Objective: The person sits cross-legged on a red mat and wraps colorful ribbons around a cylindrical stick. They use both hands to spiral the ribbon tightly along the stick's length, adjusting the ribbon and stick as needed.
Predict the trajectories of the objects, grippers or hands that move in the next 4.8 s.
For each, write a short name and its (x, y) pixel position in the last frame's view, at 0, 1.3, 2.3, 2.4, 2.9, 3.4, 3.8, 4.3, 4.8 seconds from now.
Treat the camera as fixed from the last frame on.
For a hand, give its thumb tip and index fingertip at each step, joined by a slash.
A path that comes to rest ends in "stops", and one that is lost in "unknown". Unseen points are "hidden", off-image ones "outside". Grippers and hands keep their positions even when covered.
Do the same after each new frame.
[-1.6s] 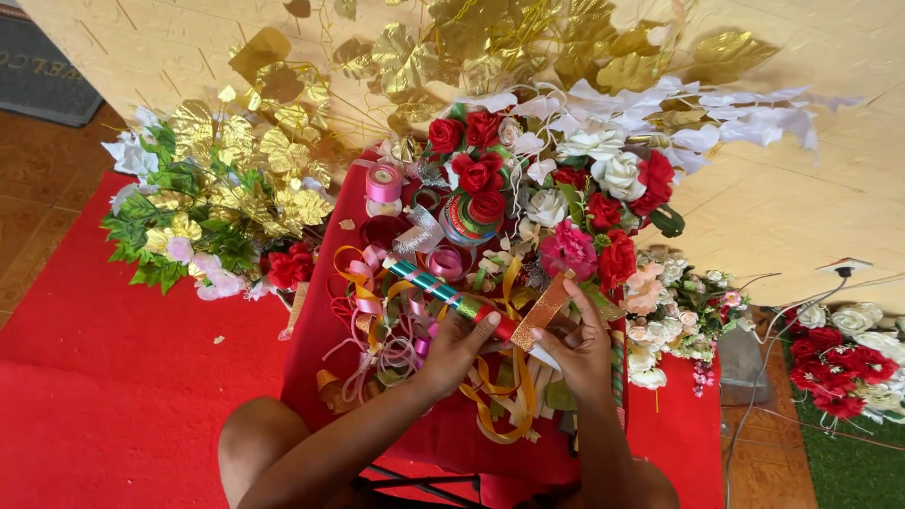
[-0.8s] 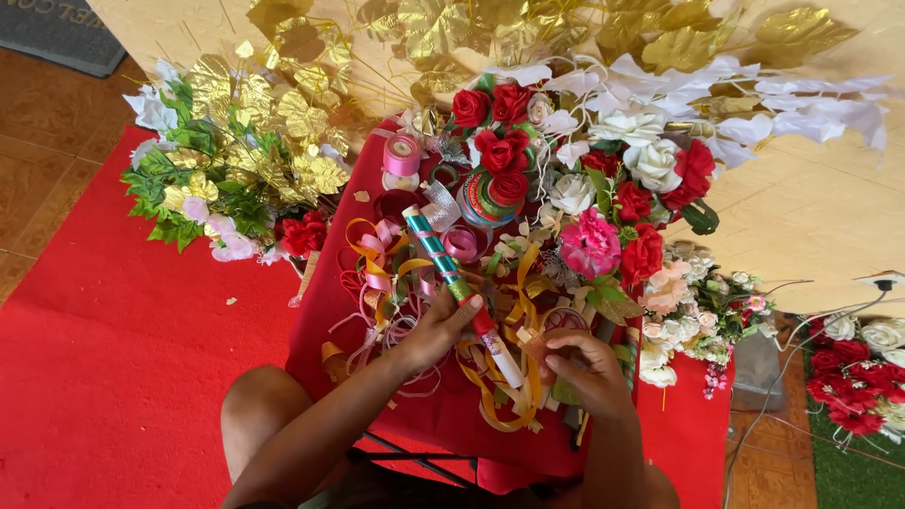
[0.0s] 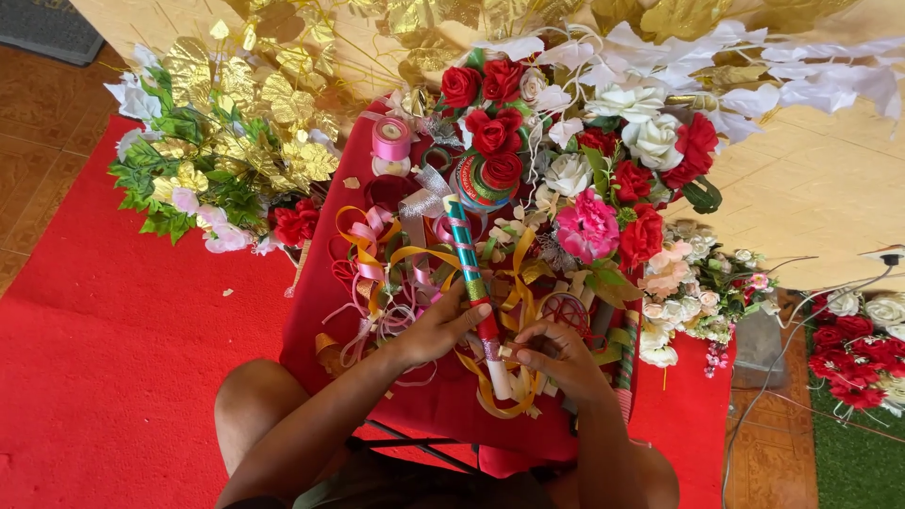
ribbon-wrapped cylindrical stick: (477, 296) (484, 300) (486, 302) (486, 302) (487, 302) (485, 299) (481, 298) (479, 294) (468, 278)
copper glitter ribbon strip: (502, 351) (499, 353) (500, 355) (500, 355) (500, 356) (501, 354) (502, 349) (506, 329) (508, 307)
left hand: (491, 306)/(496, 284) (489, 314)/(497, 283) (489, 317)/(497, 282) (490, 316)/(498, 281) (491, 318)/(497, 283) (493, 315)/(497, 282) (490, 309)/(495, 278) (478, 297)/(493, 271) (470, 287)/(460, 289)
right hand: (518, 356)/(519, 343) (500, 361)/(503, 340) (497, 363)/(502, 343) (497, 365)/(503, 344) (495, 362)/(502, 341) (495, 359)/(502, 337) (499, 353)/(506, 323) (520, 316)/(521, 305) (506, 329)/(510, 305)

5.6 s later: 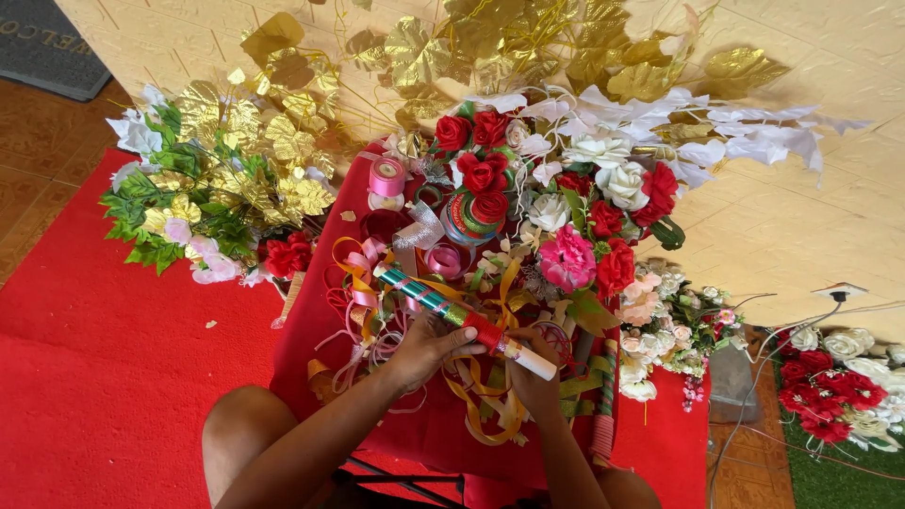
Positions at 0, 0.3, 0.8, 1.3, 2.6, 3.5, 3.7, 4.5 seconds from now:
ribbon-wrapped cylindrical stick: (464, 321) (463, 321) (453, 309) (455, 314) (458, 317) (449, 308) (449, 308) (452, 314)
right hand: (506, 347)/(506, 340) (507, 345)/(506, 338) (505, 365)/(545, 309) (500, 355)/(501, 338) (544, 373)/(529, 319) (491, 356)/(494, 366) (486, 359)/(493, 376) (519, 355)/(502, 352)

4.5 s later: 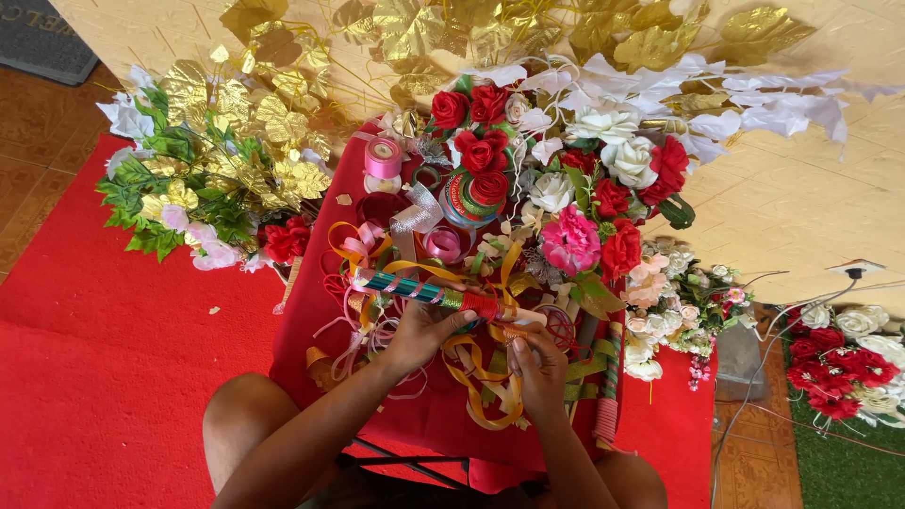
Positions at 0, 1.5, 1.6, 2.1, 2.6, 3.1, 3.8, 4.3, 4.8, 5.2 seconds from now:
ribbon-wrapped cylindrical stick: (451, 298) (454, 315) (453, 318) (446, 413) (413, 451) (384, 414) (382, 420) stops
copper glitter ribbon strip: (506, 325) (510, 337) (510, 343) (507, 430) (465, 453) (431, 431) (434, 425) (431, 445) stops
left hand: (471, 314)/(469, 290) (475, 330)/(474, 309) (472, 336)/(471, 311) (466, 443)/(467, 419) (423, 482)/(431, 451) (381, 463)/(384, 447) (369, 435)/(372, 431) (367, 441)/(372, 434) (370, 443)/(374, 440) (420, 453)/(424, 452)
right hand: (520, 339)/(503, 335) (553, 355)/(554, 313) (566, 355)/(565, 327) (506, 452)/(499, 385) (461, 465)/(458, 455) (432, 438)/(434, 420) (435, 431)/(438, 408) (527, 374)/(525, 367) (530, 330)/(534, 328) (523, 332)/(527, 332)

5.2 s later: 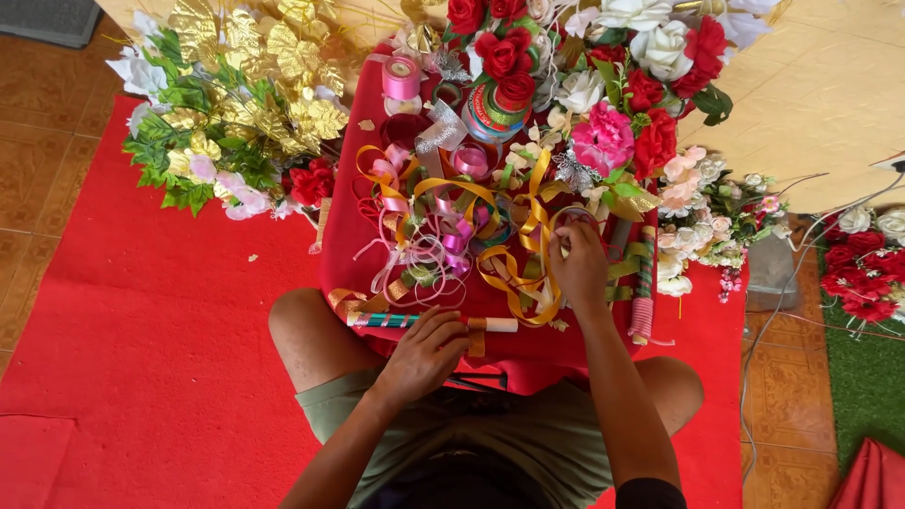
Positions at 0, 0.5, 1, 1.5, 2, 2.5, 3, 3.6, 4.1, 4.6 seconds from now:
copper glitter ribbon strip: (477, 336) (479, 337) (478, 336) (479, 335) (477, 333) (480, 330) (481, 324) (483, 318) (481, 318) (478, 324)
left hand: (467, 344)/(470, 343) (474, 356)/(481, 339) (475, 354)/(478, 342) (479, 348)/(476, 347) (475, 348)/(473, 346) (478, 333)/(479, 332) (477, 320)/(478, 321) (481, 317)/(484, 306) (473, 333)/(472, 312) (475, 332)/(470, 316)
right hand: (555, 236)/(558, 236) (549, 283)/(550, 283) (500, 329)/(500, 325) (493, 329)/(493, 328) (489, 327)/(489, 326) (491, 325)/(491, 324) (493, 334)/(495, 336) (486, 345)/(490, 345) (487, 347)/(490, 347) (481, 351)/(485, 349)

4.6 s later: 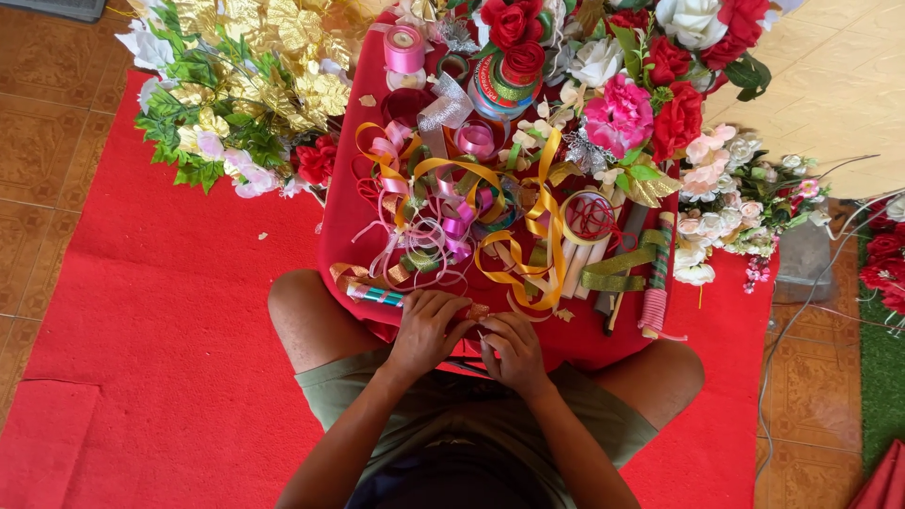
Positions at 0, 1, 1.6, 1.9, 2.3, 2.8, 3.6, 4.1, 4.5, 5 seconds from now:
copper glitter ribbon strip: (477, 312) (474, 321) (479, 323) (482, 334) stops
left hand: (474, 320)/(470, 304) (475, 326)/(471, 314) (469, 328)/(471, 316) (471, 332)/(474, 332) (469, 337)/(473, 337) stops
right hand: (479, 341)/(483, 339) (484, 330)/(485, 333) (496, 335)/(497, 337) (505, 321)/(505, 323) (488, 329)/(489, 332) (484, 326)/(485, 327) (480, 330)/(485, 324) (488, 331)/(490, 310) (483, 343)/(483, 332) (483, 342)/(481, 336)

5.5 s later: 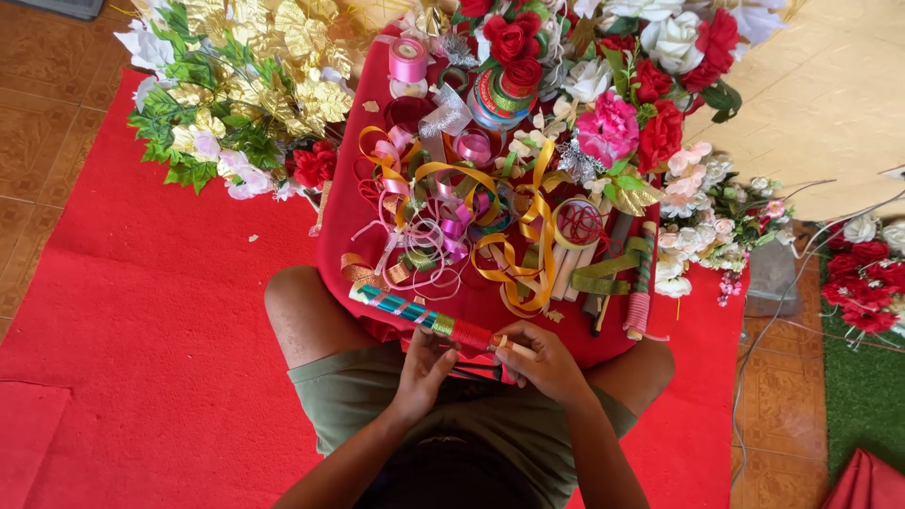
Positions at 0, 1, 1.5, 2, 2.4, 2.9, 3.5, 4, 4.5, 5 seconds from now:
ribbon-wrapped cylindrical stick: (437, 322) (433, 330) (431, 324) (434, 326) (433, 325) (432, 324) (434, 329) (433, 335) (441, 347) (445, 352)
left hand: (452, 353)/(446, 340) (461, 339)/(465, 320) (457, 335)/(457, 325) (460, 332)/(462, 324) (459, 332)/(460, 320) (458, 330)/(459, 319) (462, 335)/(465, 318) (465, 343)/(466, 324) (470, 361)/(471, 337) (473, 367)/(476, 345)

